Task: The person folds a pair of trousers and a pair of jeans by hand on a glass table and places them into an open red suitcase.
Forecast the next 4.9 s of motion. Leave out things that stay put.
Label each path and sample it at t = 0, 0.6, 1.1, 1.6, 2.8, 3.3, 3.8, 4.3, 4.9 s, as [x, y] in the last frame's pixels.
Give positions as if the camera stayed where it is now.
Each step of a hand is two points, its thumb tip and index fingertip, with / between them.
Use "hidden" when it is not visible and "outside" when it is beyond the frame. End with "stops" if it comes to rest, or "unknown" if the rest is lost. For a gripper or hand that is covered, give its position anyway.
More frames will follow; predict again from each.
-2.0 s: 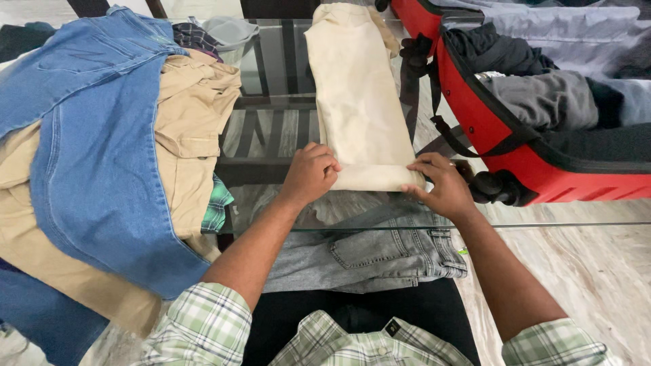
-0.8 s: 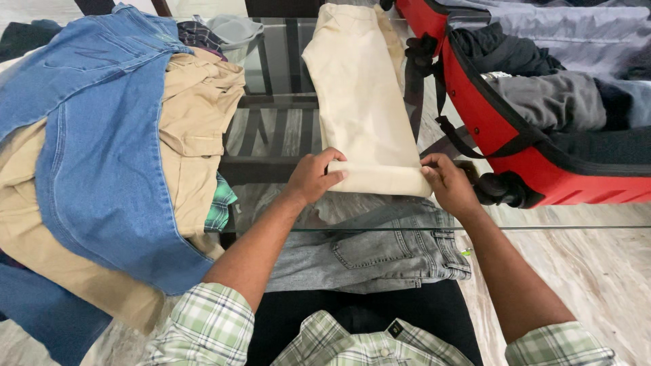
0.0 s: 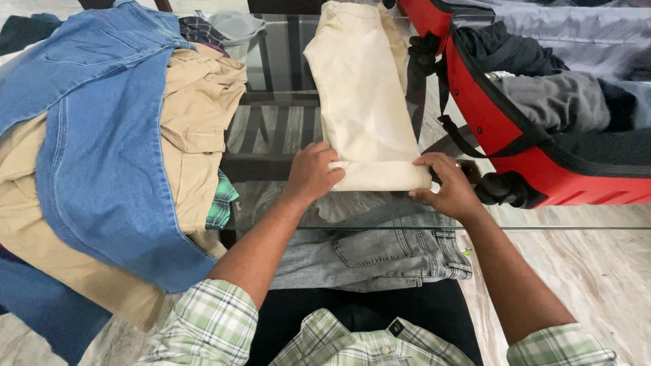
left hand: [341, 169]/[338, 161] [350, 190]/[353, 165] [351, 176]/[344, 162] [351, 171]/[340, 165] [348, 187]/[345, 158] [340, 168]/[335, 151] [339, 161]/[330, 145] [338, 158]/[331, 143] [341, 180]/[348, 147]
right hand: [409, 196]/[417, 162] [421, 172]/[420, 165] [429, 165]/[428, 167] [429, 163]/[430, 179] [411, 183]/[420, 156] [423, 169]/[427, 155] [427, 165]/[430, 156] [425, 166]/[427, 153] [418, 184]/[419, 152]

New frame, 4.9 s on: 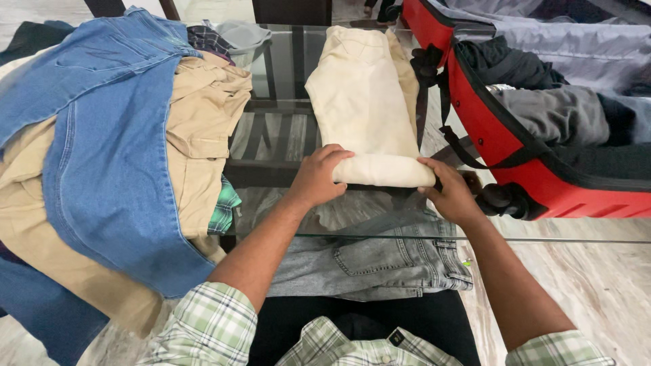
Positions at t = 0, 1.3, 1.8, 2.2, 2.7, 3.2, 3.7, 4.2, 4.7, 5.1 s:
cream trousers: [367, 113] [368, 118] [369, 120] [370, 124] [374, 132] [373, 128] [373, 127] [373, 129] [374, 135] [374, 136]
left hand: [344, 187]/[351, 155] [349, 161]/[339, 153] [354, 185]/[348, 155] [350, 189]/[346, 160] [354, 174]/[339, 167] [350, 165]/[347, 158] [346, 190]/[348, 149] [345, 180]/[343, 155] [342, 165]/[335, 158] [352, 195]/[349, 159]
right hand: [420, 191]/[421, 160] [429, 179]/[437, 156] [417, 189]/[424, 163] [428, 175]/[435, 172] [436, 169]/[434, 173] [422, 190]/[435, 158] [419, 194]/[430, 160] [422, 183]/[434, 170] [433, 171]/[431, 173] [439, 168]/[436, 175]

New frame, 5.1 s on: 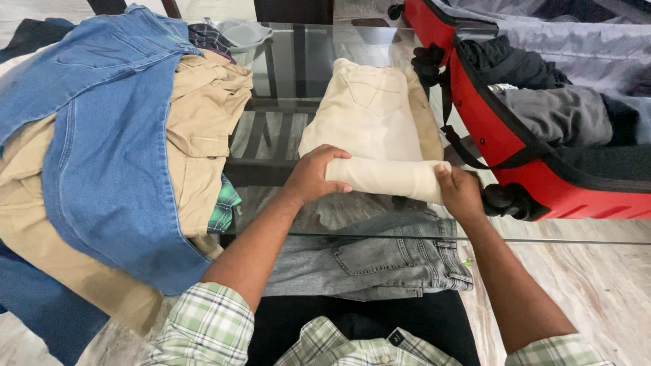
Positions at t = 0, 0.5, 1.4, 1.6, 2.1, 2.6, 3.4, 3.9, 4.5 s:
cream trousers: [374, 133] [373, 132] [372, 138] [375, 139] [375, 140] [374, 141] [378, 136] [382, 139] [384, 143]
left hand: [351, 192]/[349, 157] [344, 184]/[340, 158] [341, 168]/[330, 155] [338, 164]/[334, 153] [343, 198]/[350, 157] [333, 194]/[348, 160] [335, 170]/[326, 146] [339, 164]/[328, 144] [342, 172]/[327, 141]
right hand: [439, 166]/[436, 173] [411, 200]/[439, 148] [429, 175]/[436, 168] [434, 170]/[434, 169] [442, 167]/[440, 160] [443, 167]/[447, 155] [415, 189]/[430, 163] [429, 172]/[436, 165] [439, 162]/[442, 157]

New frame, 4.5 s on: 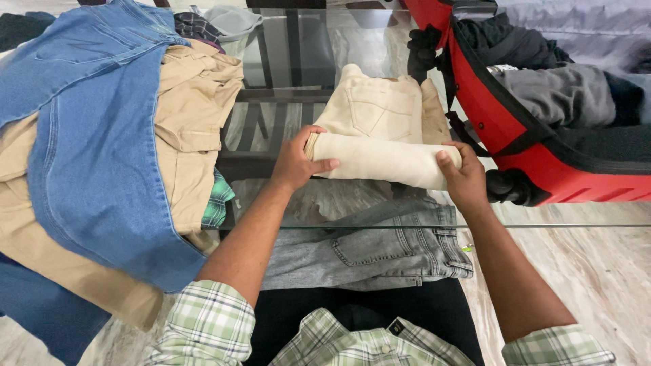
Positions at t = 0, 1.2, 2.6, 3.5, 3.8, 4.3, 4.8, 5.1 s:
cream trousers: [382, 134] [378, 136] [375, 144] [370, 151] [370, 151] [374, 151] [365, 148] [360, 150]
left hand: [339, 165]/[324, 133] [330, 145]/[317, 137] [323, 153]/[316, 143] [313, 143]/[311, 145] [308, 135]/[308, 130] [322, 178]/[326, 136] [313, 164]/[317, 136] [307, 157]/[313, 136]
right hand: [440, 153]/[443, 147] [407, 189]/[427, 151] [434, 172]/[443, 142] [429, 170]/[435, 151] [432, 163]/[436, 151] [432, 159]/[440, 147] [421, 169]/[431, 149] [415, 194]/[415, 148]

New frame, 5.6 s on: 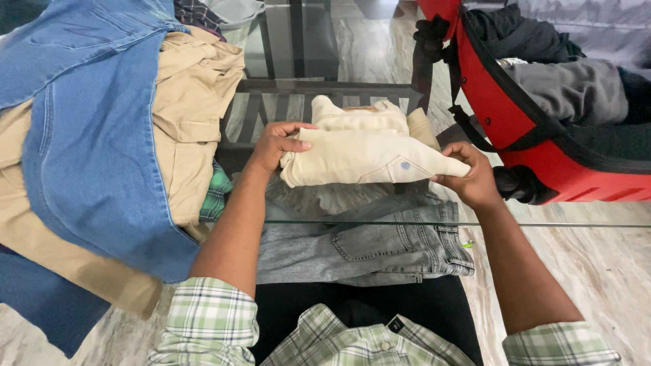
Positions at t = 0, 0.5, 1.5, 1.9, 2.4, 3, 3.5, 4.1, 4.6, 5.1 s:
cream trousers: [368, 147] [372, 154] [381, 141] [383, 141] [398, 142] [391, 140] [517, 69] [645, 35] [619, 36] [587, 71]
left hand: [307, 148]/[315, 130] [308, 137]/[316, 126] [316, 122]/[311, 120] [315, 128]/[310, 117] [327, 152]/[329, 134] [338, 133]/[334, 113] [462, 53]/[470, 44] outside outside [580, 45]/[591, 24]
right hand: [432, 179]/[441, 155] [439, 168]/[443, 158] [452, 138]/[483, 122] [452, 162]/[430, 166] [456, 121]/[432, 127] [469, 110]/[441, 104] outside outside outside [629, 29]/[635, 32]

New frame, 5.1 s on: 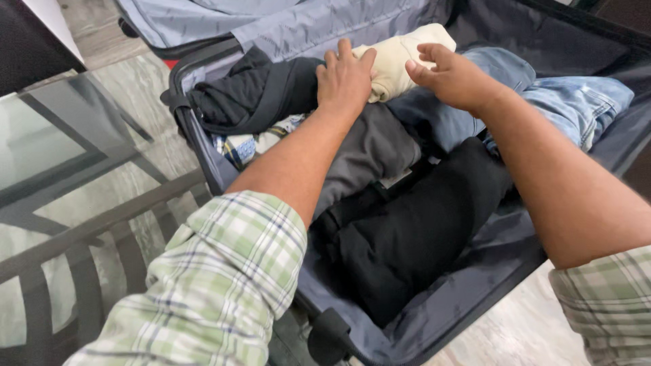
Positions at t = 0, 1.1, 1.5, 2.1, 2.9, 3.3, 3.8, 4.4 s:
cream trousers: [401, 61] [409, 49] [409, 49] [409, 49] hidden hidden hidden hidden
left hand: [374, 73]/[373, 47] [348, 148]/[350, 135] [241, 239]/[224, 209] outside outside outside outside outside
right hand: [410, 63]/[420, 50] [483, 349]/[484, 336] outside outside outside outside outside [23, 327]/outside

